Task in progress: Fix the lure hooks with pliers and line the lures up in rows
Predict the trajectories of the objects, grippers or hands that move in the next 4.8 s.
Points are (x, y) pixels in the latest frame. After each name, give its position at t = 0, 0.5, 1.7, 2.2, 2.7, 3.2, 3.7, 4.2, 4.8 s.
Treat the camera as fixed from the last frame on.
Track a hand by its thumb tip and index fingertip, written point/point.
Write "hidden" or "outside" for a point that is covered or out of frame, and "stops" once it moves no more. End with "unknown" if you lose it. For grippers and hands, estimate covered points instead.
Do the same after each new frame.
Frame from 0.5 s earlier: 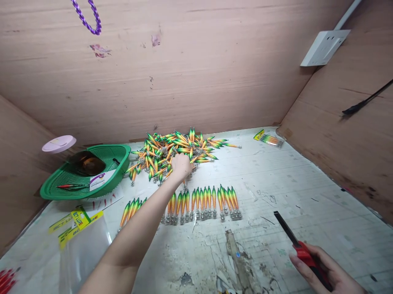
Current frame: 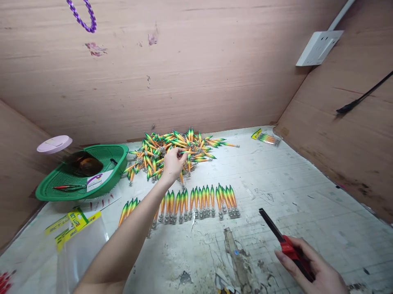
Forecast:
red-handled pliers: (287, 246) (269, 260) (247, 283) (244, 271) (246, 269) (246, 272) (246, 273) (244, 271) (242, 272)
green and orange lure: (182, 154) (197, 197) (196, 235) (192, 235) (190, 234) (187, 236) (185, 237) (186, 238) (182, 239)
left hand: (187, 152)/(185, 154) (199, 188)/(198, 186) (221, 236)/(208, 221) (216, 228)/(206, 221) (217, 225)/(207, 218) (216, 229)/(204, 220) (216, 231)/(203, 221) (213, 227)/(201, 222) (209, 230)/(201, 221)
right hand: (278, 250)/(278, 244) (262, 268)/(259, 258) outside (238, 285)/(250, 288) (242, 284)/(247, 280) (244, 287)/(246, 281) (242, 290)/(245, 283) (234, 275)/(240, 263) (236, 285)/(243, 285)

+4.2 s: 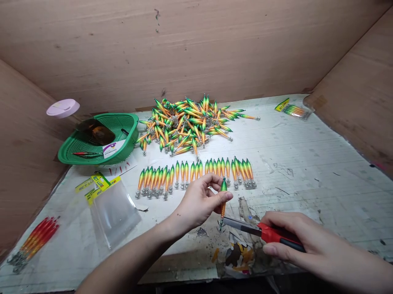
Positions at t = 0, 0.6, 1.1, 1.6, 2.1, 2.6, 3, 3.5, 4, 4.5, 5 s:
red-handled pliers: (265, 233) (262, 233) (281, 220) (306, 220) (304, 221) (303, 224) (295, 224) (298, 226) (298, 226) (290, 225) (283, 226)
green and orange lure: (223, 200) (221, 200) (219, 200) (262, 173) (263, 169) stops
green and orange lure: hidden hidden hidden hidden (225, 134) (249, 141) (264, 186) (260, 193) (257, 196) (253, 204) (245, 198)
left hand: (237, 194)/(222, 189) (235, 196)/(221, 188) (225, 192)/(224, 189) (262, 164)/(261, 158) (233, 131)/(230, 126) (243, 147)/(241, 150) (260, 193)/(254, 193) (256, 202)/(257, 193) (248, 201)/(259, 189) (257, 209)/(259, 213) (249, 200)/(250, 213)
right hand: (256, 235)/(258, 226) (259, 244)/(260, 243) (276, 230)/(278, 228) (300, 226)/(295, 218) (301, 229)/(297, 220) (298, 233)/(293, 223) (289, 231)/(284, 220) (292, 233)/(287, 224) (290, 231)/(289, 227) (285, 231)/(285, 231) (278, 233)/(278, 233)

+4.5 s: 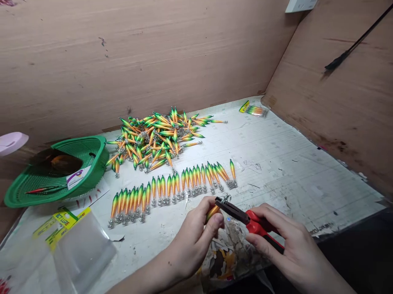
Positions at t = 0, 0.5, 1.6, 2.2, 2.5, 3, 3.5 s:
red-handled pliers: (251, 222) (247, 224) (249, 230) (309, 210) (314, 219) (296, 217) (279, 215)
green and orange lure: (214, 211) (206, 207) (207, 217) (202, 185) (236, 171) (229, 168) (229, 168)
green and orange lure: hidden hidden hidden hidden hidden (197, 137) (213, 150)
left hand: (220, 214)/(226, 217) (212, 207)/(217, 219) (210, 216)/(208, 239) (203, 185)/(210, 186) (236, 167)/(239, 171) (205, 144)/(204, 139) (215, 152)/(216, 151)
right hand: (247, 230)/(249, 229) (242, 233)/(244, 232) (247, 240)/(251, 244) (301, 218)/(299, 212) (306, 226)/(305, 218) unknown

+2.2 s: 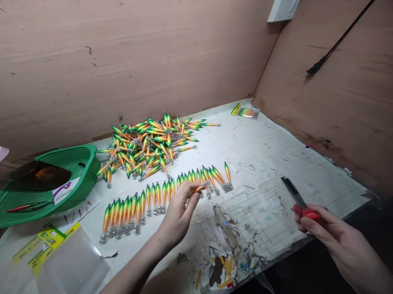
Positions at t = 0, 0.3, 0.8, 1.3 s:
red-handled pliers: (302, 208) (307, 216) (290, 215) (275, 215)
green and orange lure: (197, 190) (231, 173) (224, 171) (224, 171)
green and orange lure: hidden hidden (191, 140) (207, 153)
left hand: (199, 190)/(205, 190) (230, 169)/(234, 173) (200, 147)/(198, 142) (209, 155)/(210, 154)
right hand: (295, 217)/(293, 210) (300, 225)/(299, 216) unknown

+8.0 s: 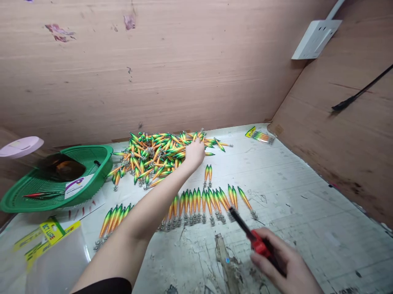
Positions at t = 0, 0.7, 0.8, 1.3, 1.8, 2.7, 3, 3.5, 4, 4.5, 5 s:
red-handled pliers: (255, 240) (240, 178) (242, 178) (238, 202) (248, 186) (269, 171) (266, 172) (264, 173) (262, 175) (265, 173) (271, 171)
green and orange lure: hidden (181, 139) (182, 141) (201, 182) (216, 166) (225, 172) stops
green and orange lure: hidden hidden hidden hidden hidden (228, 138) (238, 162) (234, 185) (233, 187) (224, 167) (225, 171)
left hand: (204, 150)/(202, 147) (183, 139)/(181, 140) (182, 138)/(181, 139) (204, 176)/(206, 170) (215, 164)/(214, 154) (225, 144)/(222, 144) (226, 165)/(220, 161) (232, 178)/(219, 171) (230, 181)/(224, 174) (221, 160)/(220, 158) (232, 141)/(229, 138)
right hand: (247, 237)/(246, 229) (236, 181)/(235, 182) (238, 181)/(236, 182) (237, 209)/(233, 206) (247, 192)/(243, 192) (270, 171)/(264, 177) (266, 173)/(261, 179) (264, 175)/(257, 178) (261, 177)/(255, 180) (265, 174)/(260, 179) (271, 170)/(265, 177)

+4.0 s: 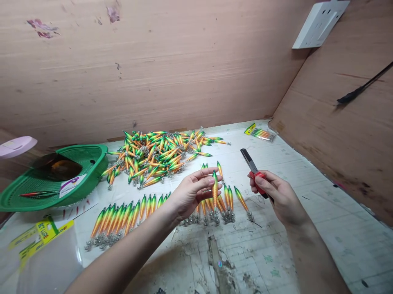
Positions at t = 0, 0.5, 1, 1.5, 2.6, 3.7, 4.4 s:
red-handled pliers: (257, 175) (261, 173) (268, 170) (266, 170) (257, 182) (253, 185) (258, 177)
green and orange lure: (215, 189) (215, 166) (214, 171) stops
green and orange lure: (221, 142) (221, 142) (222, 142) (232, 146) (225, 165) (224, 166) (214, 163)
left hand: (220, 181)/(216, 173) (216, 159)/(216, 156) (230, 138)/(227, 136) (236, 145)/(234, 145) (223, 171)/(237, 159) (218, 175)/(236, 160) (217, 165)/(225, 159)
right hand: (255, 177)/(251, 179) (260, 174)/(255, 179) (267, 170)/(261, 176) (265, 171)/(259, 176) (248, 187)/(250, 186) (246, 189)/(246, 191) (255, 180)/(253, 182)

